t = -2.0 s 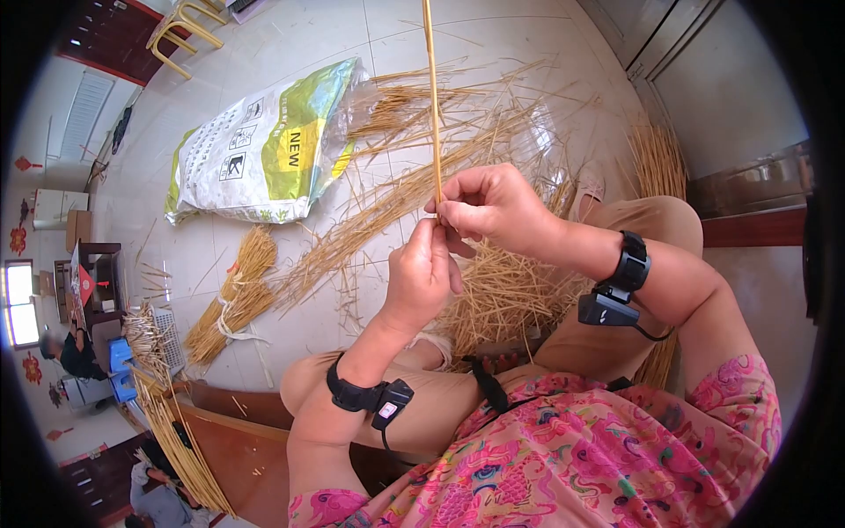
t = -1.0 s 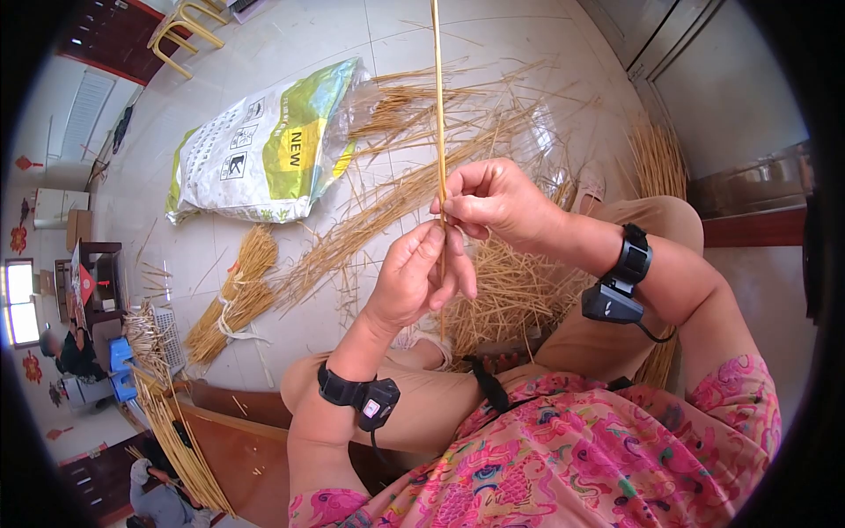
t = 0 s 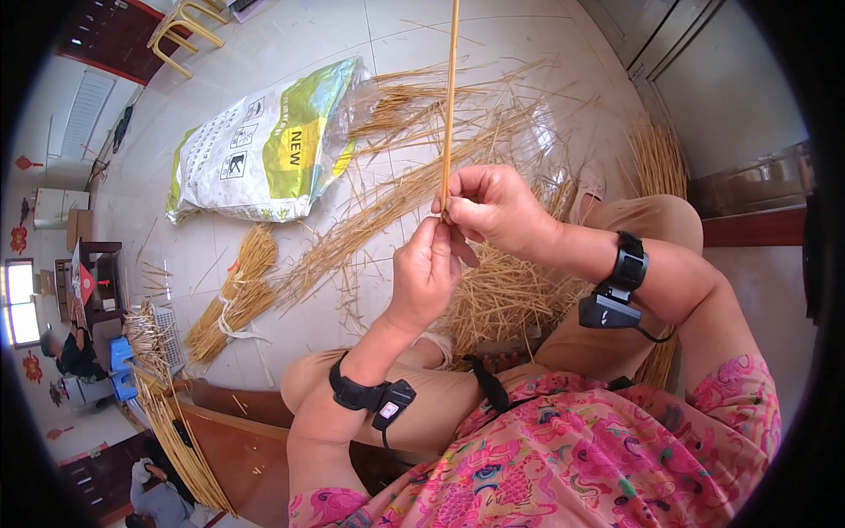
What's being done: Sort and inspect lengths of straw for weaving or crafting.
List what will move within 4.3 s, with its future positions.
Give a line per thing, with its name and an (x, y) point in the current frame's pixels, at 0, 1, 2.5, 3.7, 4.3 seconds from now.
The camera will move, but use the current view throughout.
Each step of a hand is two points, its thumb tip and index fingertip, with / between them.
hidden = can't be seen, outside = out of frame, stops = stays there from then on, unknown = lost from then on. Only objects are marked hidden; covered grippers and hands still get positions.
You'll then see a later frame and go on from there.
long golden straw stalk: (448, 145) (435, 146) (425, 143) (472, 125) (457, 132)
left hand: (444, 224)/(460, 237) (440, 226)/(467, 240) (427, 218)/(446, 241) (422, 218)/(422, 218) (410, 201)/(412, 190)
right hand: (446, 210)/(443, 216) (449, 205)/(443, 212) (444, 194)/(442, 196) (515, 57)/(508, 68) (479, 112)/(467, 113)

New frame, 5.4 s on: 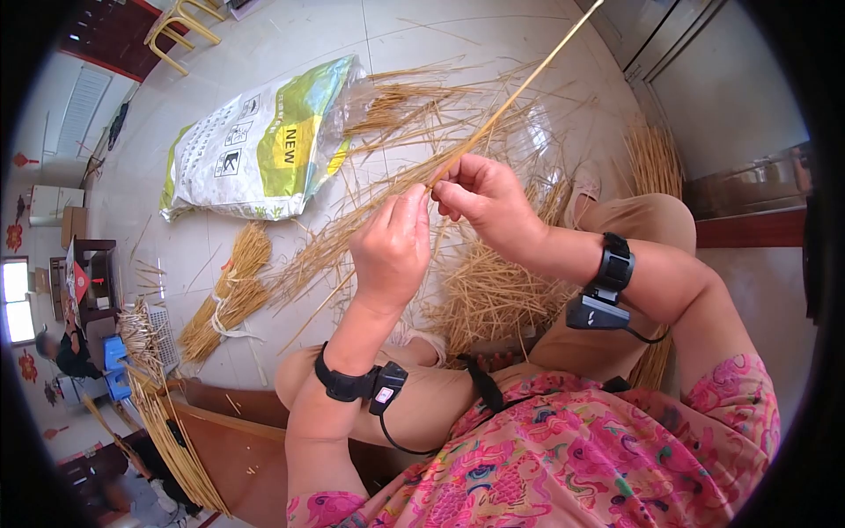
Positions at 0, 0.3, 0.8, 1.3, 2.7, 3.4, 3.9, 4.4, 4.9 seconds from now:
long golden straw stalk: (456, 157) (456, 154) (457, 153) (460, 153) (459, 153) (413, 160) (460, 153) stops
left hand: (423, 203)/(421, 189) (421, 203)/(419, 184) (420, 202)/(418, 180) (422, 202)/(420, 183) (426, 201)/(422, 189) (394, 196)/(392, 196) (426, 203)/(421, 204) stops

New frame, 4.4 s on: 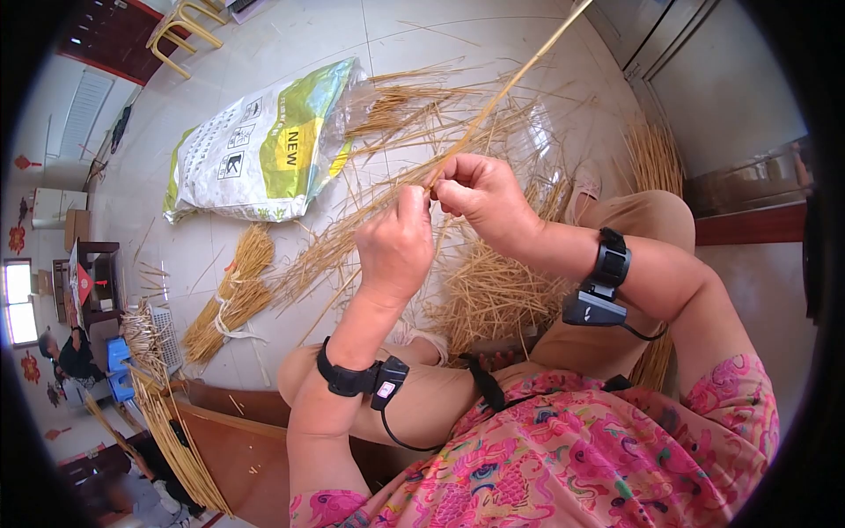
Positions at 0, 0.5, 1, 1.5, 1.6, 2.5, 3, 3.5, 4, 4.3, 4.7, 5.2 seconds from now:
long golden straw stalk: (458, 150) (455, 151) (457, 153) (453, 151) (452, 152) (458, 148) (457, 156) (380, 152) (326, 147) (369, 155) (419, 160) (402, 154)
left hand: (424, 202)/(418, 205) (424, 198)/(418, 200) (426, 204)/(423, 210) (419, 200)/(419, 210) (419, 200)/(419, 212) (424, 199)/(418, 204) (421, 201)/(424, 224) (362, 185)/(360, 191) (311, 185)/(309, 190) (345, 187)/(349, 197) (390, 199)/(392, 214) (382, 192)/(385, 203)
right hand: (432, 188)/(431, 188) (435, 186)/(434, 191) (437, 187)/(431, 187) (431, 187)/(428, 187) (431, 187)/(426, 186) (435, 189)/(430, 186) (440, 177)/(435, 177) (492, 102)/(490, 106) (532, 72)/(527, 74) (482, 192)/(481, 186) (438, 150)/(433, 156) (469, 260)/(485, 252)

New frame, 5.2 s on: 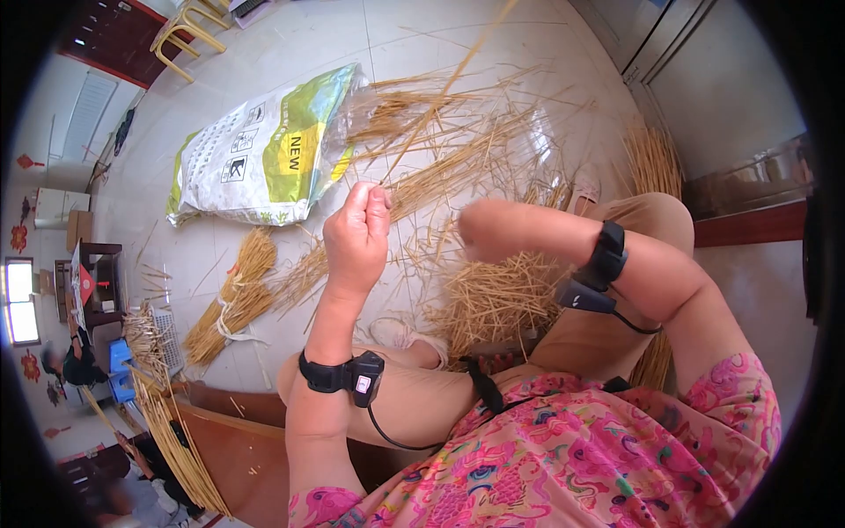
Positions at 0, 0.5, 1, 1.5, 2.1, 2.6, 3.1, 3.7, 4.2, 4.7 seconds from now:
long golden straw stalk: (400, 156) (422, 133) (457, 154) (417, 148) (397, 169) (316, 165) (255, 217) (758, 150) (708, 267) hidden
left hand: (380, 193)/(383, 204) (362, 201)/(360, 203) (407, 200)/(406, 181) (368, 197)/(368, 189) (372, 196)/(370, 191) (318, 188)/(322, 193) (193, 195)/(213, 175) (246, 181)/(232, 187) (275, 181)/(264, 185) (285, 181)/(277, 183)
right hand: (467, 260)/(483, 253) (509, 48)/(502, 51) (425, 180)/(420, 186) (505, 81)/(486, 91) (509, 76)/(484, 87) (568, 26)/(551, 30) (368, 291)/(368, 282) (741, 181)/(736, 184) (680, 385)/(680, 384) (660, 437)/(660, 440)

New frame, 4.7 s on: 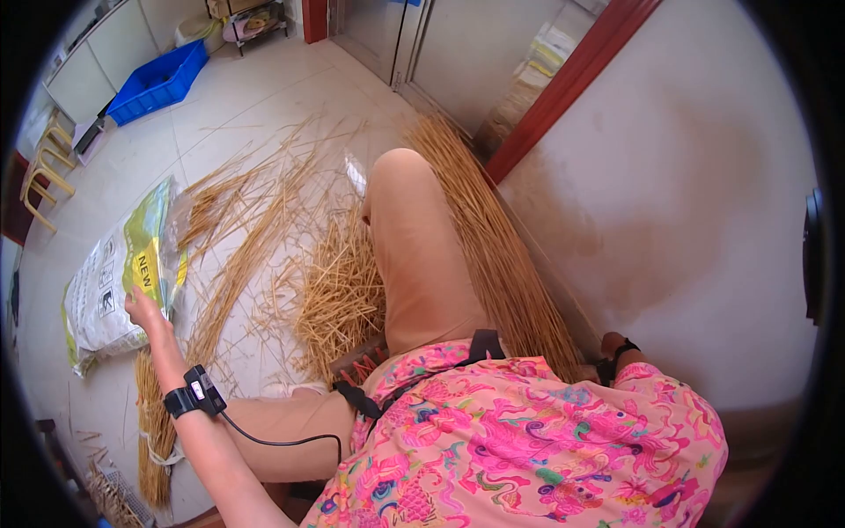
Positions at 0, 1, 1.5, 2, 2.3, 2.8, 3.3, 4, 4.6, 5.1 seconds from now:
thin pale straw stalk: hidden hidden hidden hidden hidden hidden (207, 283) (190, 193) (190, 208) (191, 199)
left hand: (132, 284)/(130, 291) (230, 344)/(230, 346) (233, 336)/(234, 336) (239, 323)/(234, 314) (228, 313)/(224, 305) (226, 306)/(226, 304) (200, 302)/(200, 297) (186, 262)/(173, 239) (195, 269)/(203, 269) (187, 268)/(206, 267)
right hand: (600, 345)/(604, 347) (261, 292)/(255, 292) (239, 229)/(240, 221) (239, 241)/(239, 232) (243, 247)/(242, 236) (241, 248)/(240, 238) (244, 249)/(245, 242) (183, 211)/(190, 221) (185, 225)/(193, 232) (191, 186)/(191, 200)

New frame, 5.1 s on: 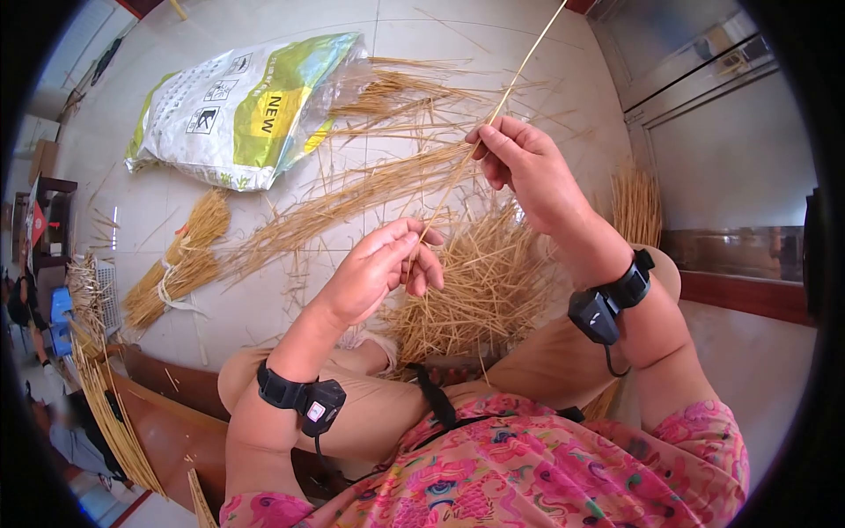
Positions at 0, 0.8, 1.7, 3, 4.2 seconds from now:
thin pale straw stalk: (475, 145) (421, 152) (424, 162) (436, 162) hidden
right hand: (486, 128)/(470, 143) (426, 221)/(427, 223) (430, 232)/(429, 235) (428, 227)/(429, 232) (446, 148)/(444, 158)

